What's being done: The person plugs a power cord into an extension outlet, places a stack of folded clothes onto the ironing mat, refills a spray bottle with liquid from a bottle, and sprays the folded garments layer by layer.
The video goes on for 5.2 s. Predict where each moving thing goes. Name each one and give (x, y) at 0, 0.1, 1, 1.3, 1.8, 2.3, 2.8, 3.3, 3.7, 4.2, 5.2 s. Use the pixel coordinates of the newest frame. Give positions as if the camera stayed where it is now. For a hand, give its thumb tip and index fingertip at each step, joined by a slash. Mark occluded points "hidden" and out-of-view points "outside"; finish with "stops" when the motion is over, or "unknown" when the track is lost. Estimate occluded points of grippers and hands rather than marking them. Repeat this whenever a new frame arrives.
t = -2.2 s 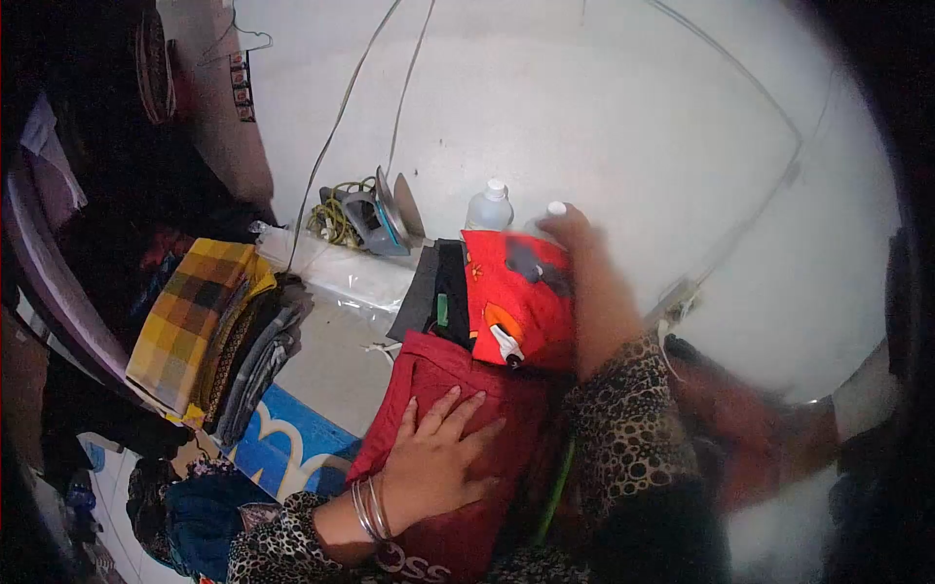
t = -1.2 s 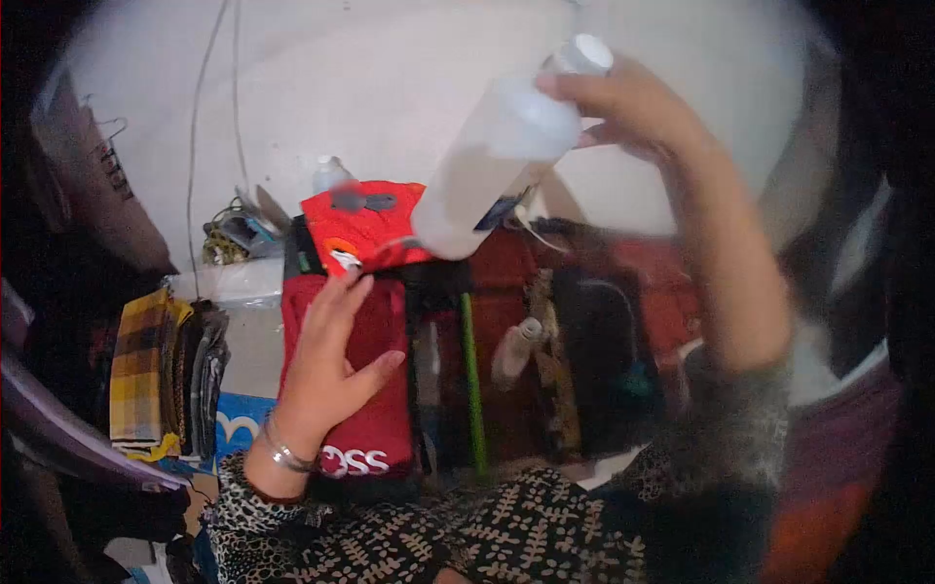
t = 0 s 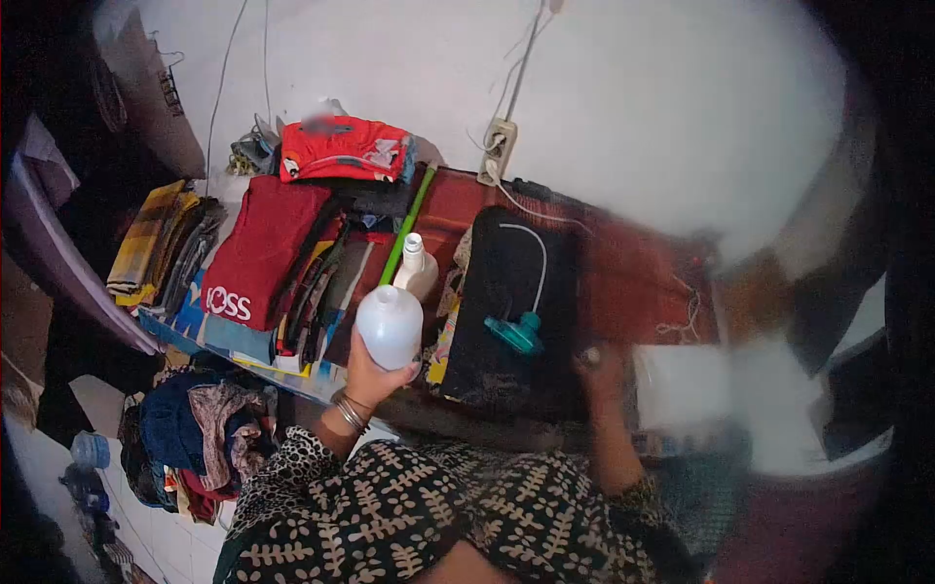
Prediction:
large translucent plastic bottle: (390, 327) (394, 334) (381, 341) (381, 337) (377, 338) (373, 335) (377, 332) (383, 340) (389, 317) (523, 357) (524, 346)
white spray bottle: (416, 270) (416, 270) (416, 270) (416, 270) (416, 270) (416, 270) (416, 270) (416, 270) (416, 270) (417, 269) (423, 352)
left hand: (416, 367)/(367, 311) (416, 370)/(375, 314) (382, 364)/(409, 307) (382, 363)/(411, 305) (386, 358)/(412, 309) (379, 357)/(408, 306) (377, 356)/(409, 305) (369, 372)/(407, 307) (357, 353)/(400, 228) (417, 285)/(400, 242) (402, 368)/(425, 310)
right hand: (575, 359)/(600, 341) (591, 352)/(611, 341) (389, 331)/(388, 312) (382, 329)/(381, 310) (380, 342)/(384, 313) (387, 337)/(386, 312) (380, 334)/(374, 303) (489, 287)/(505, 259) (365, 398)/(422, 297) (480, 411)/(549, 329) (546, 395)/(546, 308)

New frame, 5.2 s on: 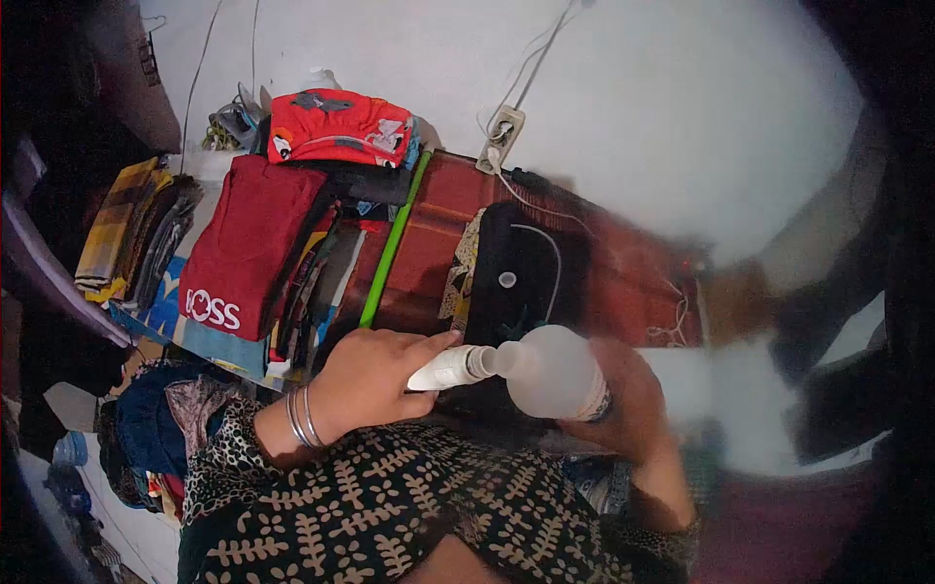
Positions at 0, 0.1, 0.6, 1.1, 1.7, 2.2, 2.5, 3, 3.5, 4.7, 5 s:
large translucent plastic bottle: (557, 374) (556, 373) (561, 367) (566, 361) (567, 358) (570, 358) (571, 357) (571, 350) (571, 346) (575, 295) (578, 287)
white spray bottle: (443, 371) (440, 370) (442, 364) (445, 361) (442, 364) (442, 365) (442, 364) (443, 358) (443, 355) (453, 308) (456, 304)
left hand: (428, 395)/(455, 334) (427, 392)/(454, 333) (423, 389)/(453, 328) (424, 388)/(450, 334) (423, 386)/(444, 340) (422, 388)/(445, 342) (422, 387)/(445, 340) (423, 384)/(446, 333) (420, 382)/(442, 332) (438, 332)/(455, 285) (440, 327)/(461, 281)
right hand: (572, 418)/(587, 342) (572, 416)/(588, 339) (580, 410)/(591, 337) (597, 407)/(590, 332) (599, 402)/(585, 330) (602, 403)/(586, 331) (603, 401)/(587, 329) (607, 394)/(586, 323) (608, 388)/(585, 318) (613, 336)/(592, 262) (611, 326)/(592, 252)

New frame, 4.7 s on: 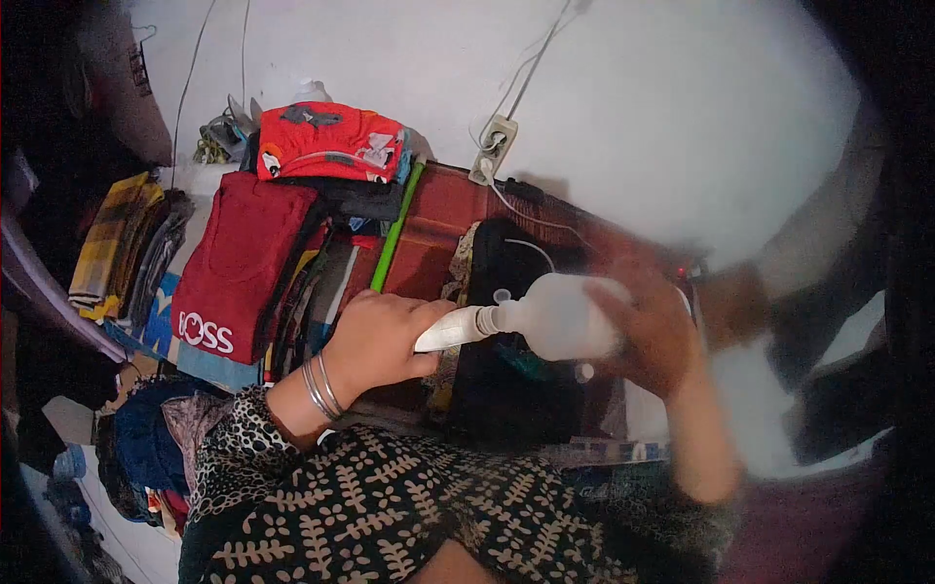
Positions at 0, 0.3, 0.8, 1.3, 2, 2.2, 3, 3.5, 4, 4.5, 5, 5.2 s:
large translucent plastic bottle: (571, 317) (573, 309) (576, 306) (577, 306) (571, 308) (565, 309) (582, 331) (629, 357) (636, 359) (642, 376) stops
white spray bottle: (447, 331) (450, 326) (449, 326) (449, 328) (448, 326) (449, 326) (409, 318) (441, 351) (435, 323) (461, 276) (483, 292) (480, 304)
left hand: (433, 356)/(449, 308) (435, 350)/(454, 304) (438, 351)/(456, 304) (439, 353)/(456, 305) (435, 353)/(454, 304) (435, 352)/(453, 302) (415, 337)/(398, 301) (437, 368)/(438, 328) (442, 351)/(424, 307) (462, 295)/(455, 258) (479, 306)/(477, 268) (477, 321)/(472, 284)
right hand: (609, 355)/(588, 284) (608, 346)/(588, 275) (610, 344)/(588, 272) (614, 341)/(590, 272) (602, 344)/(585, 272) (597, 347)/(585, 275) (554, 384)/(601, 302) (593, 397)/(656, 343) (598, 397)/(669, 346) (600, 410)/(674, 364) (604, 413)/(675, 365) (604, 407)/(672, 358)

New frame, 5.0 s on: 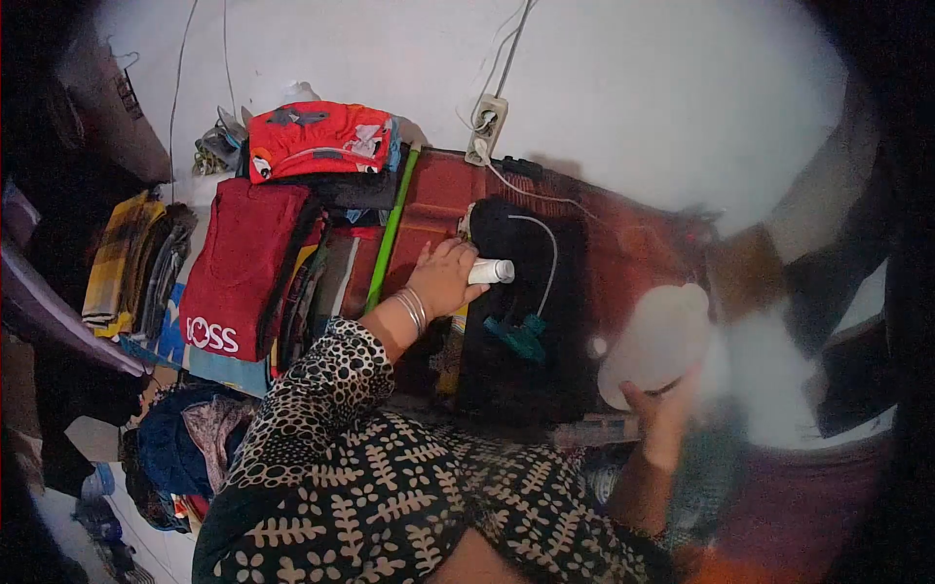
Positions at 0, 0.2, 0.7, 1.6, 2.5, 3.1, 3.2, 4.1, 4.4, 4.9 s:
large translucent plastic bottle: (654, 346) (652, 340) (648, 331) (593, 333) (566, 329) (560, 311) (561, 308) (559, 294) (558, 291) (556, 286)
white spray bottle: (482, 272) (481, 284) (447, 344) (437, 318) (454, 344) (448, 328) (448, 326) (448, 318) stops
left hand: (479, 285)/(474, 247) (478, 301)/(470, 264) (444, 359)/(450, 320) (450, 342)/(437, 293) (460, 372)/(455, 320) (452, 355)/(448, 304) (453, 355)/(449, 303) (452, 346)/(443, 296) stops
right hand: (613, 388)/(685, 334) (612, 382)/(682, 327) (608, 373)/(680, 318) (591, 388)/(628, 296) (595, 372)/(593, 292) (595, 354)/(582, 274) (596, 349)/(580, 271) (604, 336)/(576, 257) (605, 333)/(574, 253) (603, 322)/(569, 247)

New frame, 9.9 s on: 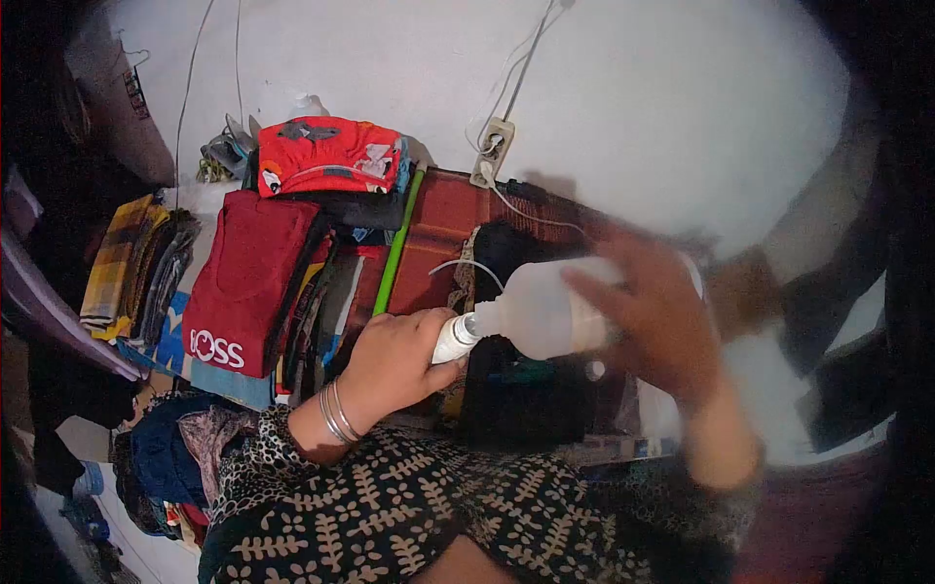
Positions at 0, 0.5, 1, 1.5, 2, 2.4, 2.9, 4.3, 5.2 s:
right hand: (610, 340)/(569, 271) (611, 337)/(569, 270) (611, 332)/(567, 267) (609, 334)/(565, 266) (610, 331)/(561, 269) (605, 328)/(558, 267) (608, 328)/(560, 271) (627, 325)/(574, 268) (625, 304)/(571, 266)

